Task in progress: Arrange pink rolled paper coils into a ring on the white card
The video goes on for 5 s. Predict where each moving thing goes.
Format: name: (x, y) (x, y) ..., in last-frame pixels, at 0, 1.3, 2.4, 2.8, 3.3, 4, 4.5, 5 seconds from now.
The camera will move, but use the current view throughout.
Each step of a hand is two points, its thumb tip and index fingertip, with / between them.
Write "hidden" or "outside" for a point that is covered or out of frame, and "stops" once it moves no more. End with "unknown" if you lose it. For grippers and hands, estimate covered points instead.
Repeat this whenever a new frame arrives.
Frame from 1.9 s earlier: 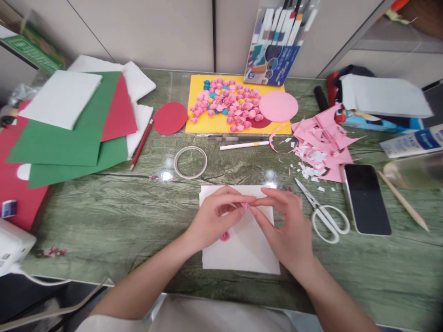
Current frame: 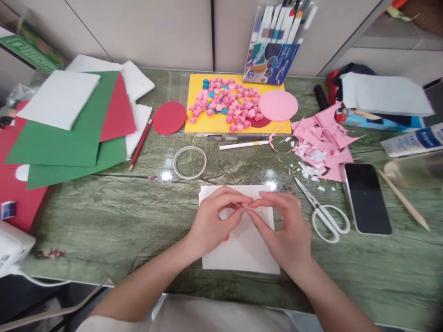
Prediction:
right hand: (252, 210)/(260, 195) (253, 211)/(253, 196) (253, 210)/(258, 196) (253, 210)/(259, 195) (255, 210)/(258, 196) (255, 212)/(258, 200) (255, 213)/(253, 207) (256, 212)/(253, 202)

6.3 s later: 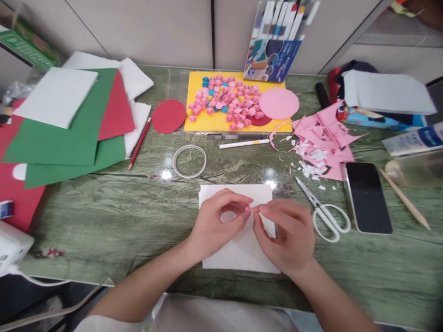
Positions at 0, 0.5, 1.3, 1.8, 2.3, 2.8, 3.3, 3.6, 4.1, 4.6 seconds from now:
right hand: (264, 212)/(258, 212) (264, 212)/(258, 212) (263, 216)/(259, 216) (261, 217)/(258, 217) (260, 217)/(256, 216) (260, 217)/(255, 218) (257, 217)/(253, 220) (259, 218)/(253, 217) (257, 214)/(262, 207) (260, 213)/(269, 197)

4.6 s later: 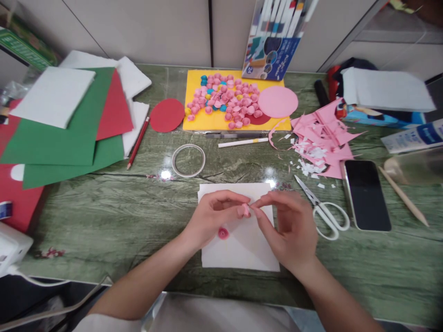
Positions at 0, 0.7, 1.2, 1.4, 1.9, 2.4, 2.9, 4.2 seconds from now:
right hand: (258, 212)/(267, 195) (255, 212)/(263, 192) (254, 213)/(260, 192) (255, 211)/(258, 192) (253, 213)/(260, 191) (253, 212)/(260, 191) (253, 211)/(255, 193) (256, 209)/(262, 189)

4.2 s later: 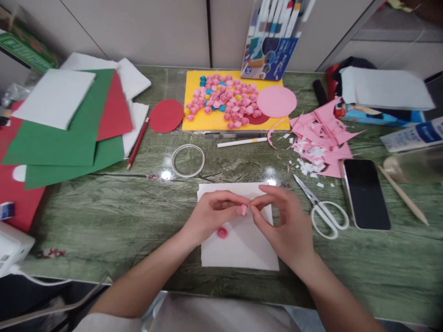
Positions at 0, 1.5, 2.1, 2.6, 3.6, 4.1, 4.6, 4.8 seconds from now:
left hand: (247, 210)/(248, 206) (244, 208)/(244, 206) (244, 207)/(243, 206) (244, 205)/(242, 205) (245, 207)/(242, 207) (245, 208)/(242, 207) (241, 206)/(237, 205) (239, 205)/(236, 202)
right hand: (254, 208)/(261, 189) (257, 206)/(245, 211) (257, 214)/(246, 213) (260, 217)/(251, 224) (259, 215)/(253, 226) unknown

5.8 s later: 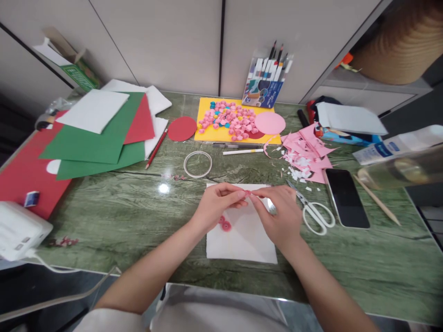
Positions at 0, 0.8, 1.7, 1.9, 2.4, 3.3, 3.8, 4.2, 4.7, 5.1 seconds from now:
pink rolled paper coil: (248, 194) (249, 195) (227, 190) (228, 188) (227, 188) (227, 190) stops
left hand: (245, 193)/(244, 194) (242, 190)/(244, 194) (217, 214)/(225, 201) (217, 213)/(224, 201) (216, 211)/(223, 201) (222, 212)/(230, 205) (221, 212)/(231, 199) (223, 213)/(233, 200) (205, 186)/(207, 171) (205, 173)/(205, 169)
right hand: (254, 197)/(254, 196) (254, 197)/(254, 200) (233, 188)/(235, 194) (233, 187)/(236, 193) (231, 187)/(235, 192) (232, 188)/(235, 192) (235, 174)/(239, 180) (237, 175)/(241, 180) (243, 168)/(242, 177) (243, 173)/(242, 181)

